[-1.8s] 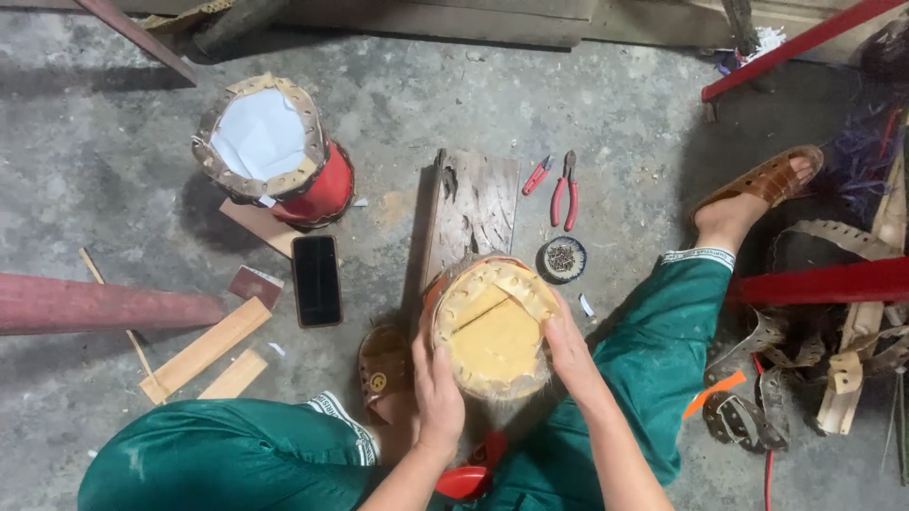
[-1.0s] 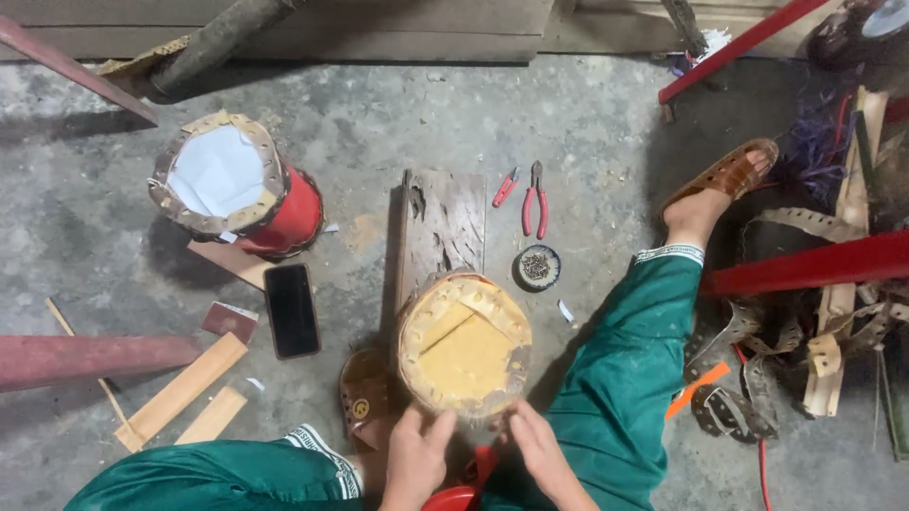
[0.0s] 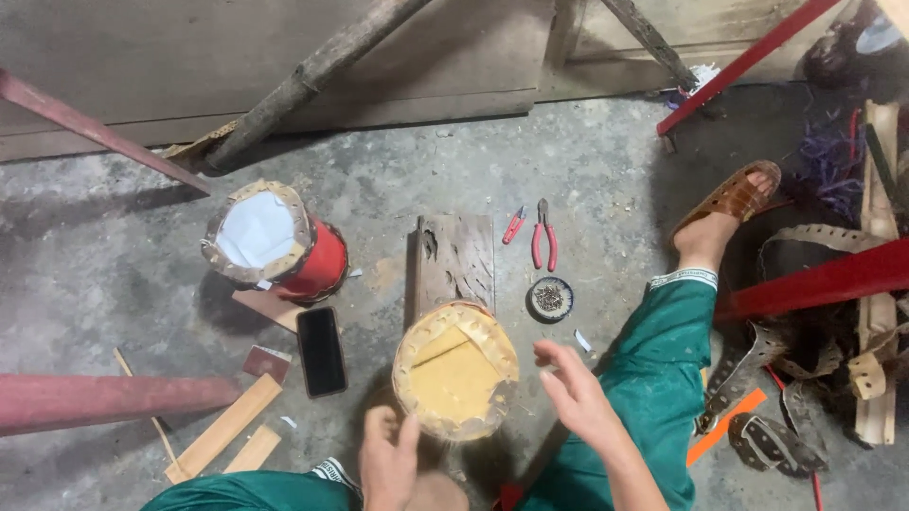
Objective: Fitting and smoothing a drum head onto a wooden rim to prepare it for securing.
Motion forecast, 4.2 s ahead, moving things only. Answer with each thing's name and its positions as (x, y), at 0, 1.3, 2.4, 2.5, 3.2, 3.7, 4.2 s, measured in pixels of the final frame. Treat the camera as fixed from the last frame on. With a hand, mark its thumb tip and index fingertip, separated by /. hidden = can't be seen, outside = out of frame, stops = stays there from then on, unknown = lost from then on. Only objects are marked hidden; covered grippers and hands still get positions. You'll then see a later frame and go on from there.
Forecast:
orange drum with tan hide heads: (456, 369) (462, 373) (463, 372) (463, 372) (473, 377) stops
left hand: (417, 418)/(399, 416) (402, 370)/(403, 349) (409, 349)/(403, 316) (438, 338)/(434, 297) (524, 377)/(526, 328) (527, 371)/(516, 347) (511, 392)/(509, 330)
right hand: (543, 372)/(533, 347) (483, 316)/(481, 289) (546, 402)/(538, 388) (543, 400)/(534, 384) (511, 385)/(516, 403) (508, 396)/(517, 413) (496, 397)/(509, 415)

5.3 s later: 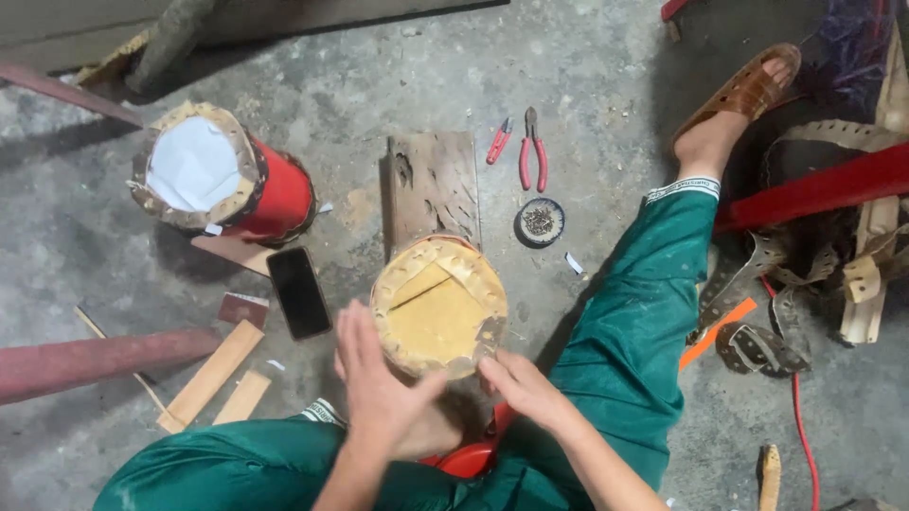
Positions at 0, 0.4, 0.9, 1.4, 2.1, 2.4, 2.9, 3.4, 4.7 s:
left hand: (445, 369)/(357, 305) (416, 373)/(402, 353) (419, 383)/(415, 385) (425, 388)/(430, 411) (351, 351)/(363, 358) (360, 323)/(334, 293) (374, 297)/(379, 267) (340, 304)/(348, 287) (295, 347)/(294, 345)
right hand: (478, 357)/(484, 383) (485, 380)/(483, 391) (503, 376)/(497, 375) (509, 366)/(501, 364) (524, 346)/(514, 346) (536, 320)/(528, 317) (486, 271)/(483, 241) (527, 307)/(522, 289) unknown

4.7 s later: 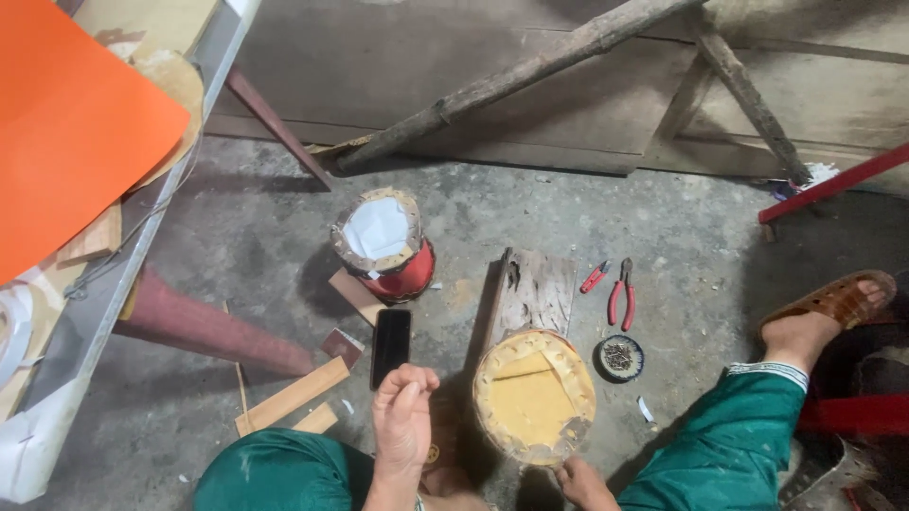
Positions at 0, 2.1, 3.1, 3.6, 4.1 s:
left hand: (419, 384)/(420, 382) (421, 343)/(383, 332) (440, 413)/(427, 398) (380, 365)/(379, 345) (410, 351)/(374, 331)

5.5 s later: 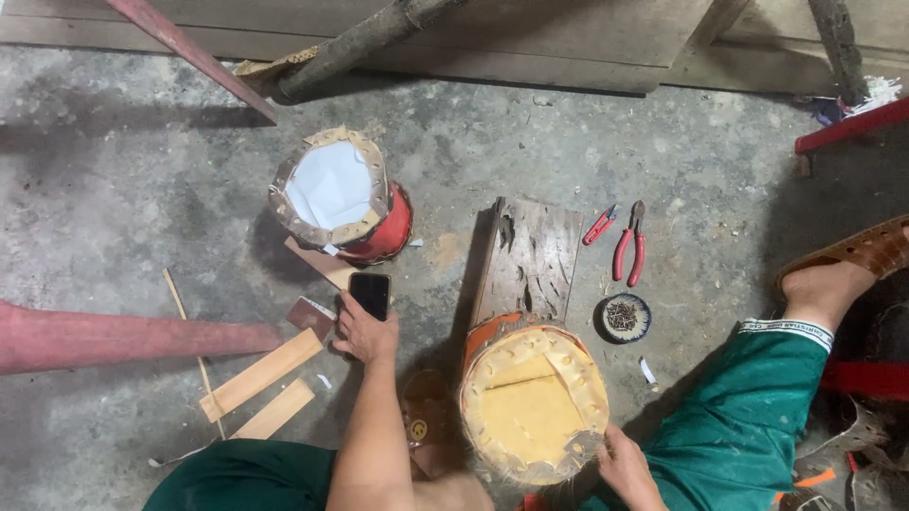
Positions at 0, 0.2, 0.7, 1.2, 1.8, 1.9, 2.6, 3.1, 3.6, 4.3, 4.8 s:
left hand: (392, 314)/(340, 293) (393, 313)/(341, 294) (390, 324)/(339, 314) (439, 355)/(424, 337) (455, 362)/(494, 363) (462, 363)/(508, 368) (454, 352)/(454, 331) (486, 368)/(490, 333) (497, 360)/(499, 329) (491, 359)/(487, 328) (485, 359)/(494, 332)
right hand: (597, 441)/(589, 424) (599, 443)/(591, 426) (596, 436)/(590, 420) (620, 407)/(611, 393) (602, 386)/(578, 356) (600, 390)/(573, 359) (610, 391)/(595, 356) (552, 352)/(543, 318) (519, 342)/(512, 316) (526, 338)/(531, 306) (526, 343)/(532, 304)

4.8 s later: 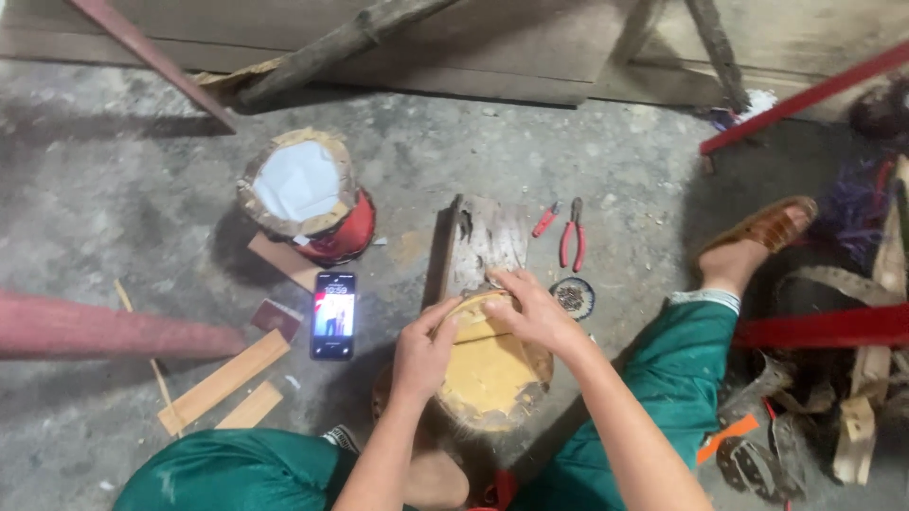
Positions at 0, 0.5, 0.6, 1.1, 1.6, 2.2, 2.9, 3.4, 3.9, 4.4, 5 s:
left hand: (453, 321)/(459, 299) (452, 319)/(453, 298) (452, 319)/(453, 298) (427, 357)/(411, 324) (472, 411)/(423, 359) (496, 424)/(499, 431) (477, 417)/(402, 371) (480, 415)/(455, 398) (480, 412)/(452, 389) (480, 413)/(449, 391) (441, 382)/(427, 354)
right hand: (488, 307)/(491, 276) (532, 338)/(531, 321) (529, 337)/(529, 323) (527, 388)/(529, 348) (539, 424)/(564, 375) (528, 434)/(516, 422) (508, 446)/(506, 447) (499, 420)/(496, 464) (538, 396)/(531, 432) (532, 374)/(535, 389) (541, 343)/(550, 364)

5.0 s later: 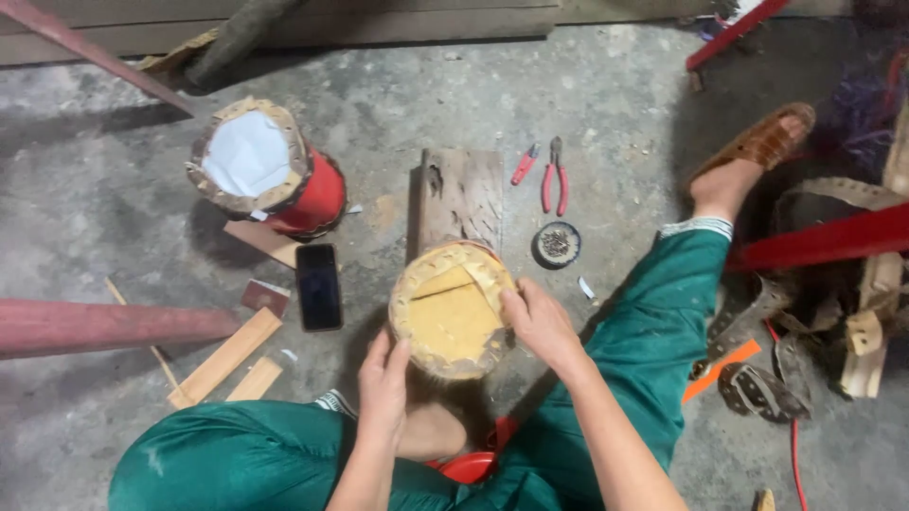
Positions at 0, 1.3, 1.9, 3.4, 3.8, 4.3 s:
orange drum with tan hide heads: (453, 309) (455, 308) (458, 308) (461, 328) (463, 318) (462, 275)
left hand: (407, 337)/(396, 313) (383, 312)/(386, 285) (381, 319)/(387, 290) (409, 311)/(432, 294) (423, 335)/(397, 270) (453, 330)/(379, 264)
right hand: (506, 289)/(520, 310) (492, 290)/(498, 256) (493, 287)/(502, 255) (526, 263)/(511, 250) (513, 313)/(498, 246) (496, 283)/(493, 242)

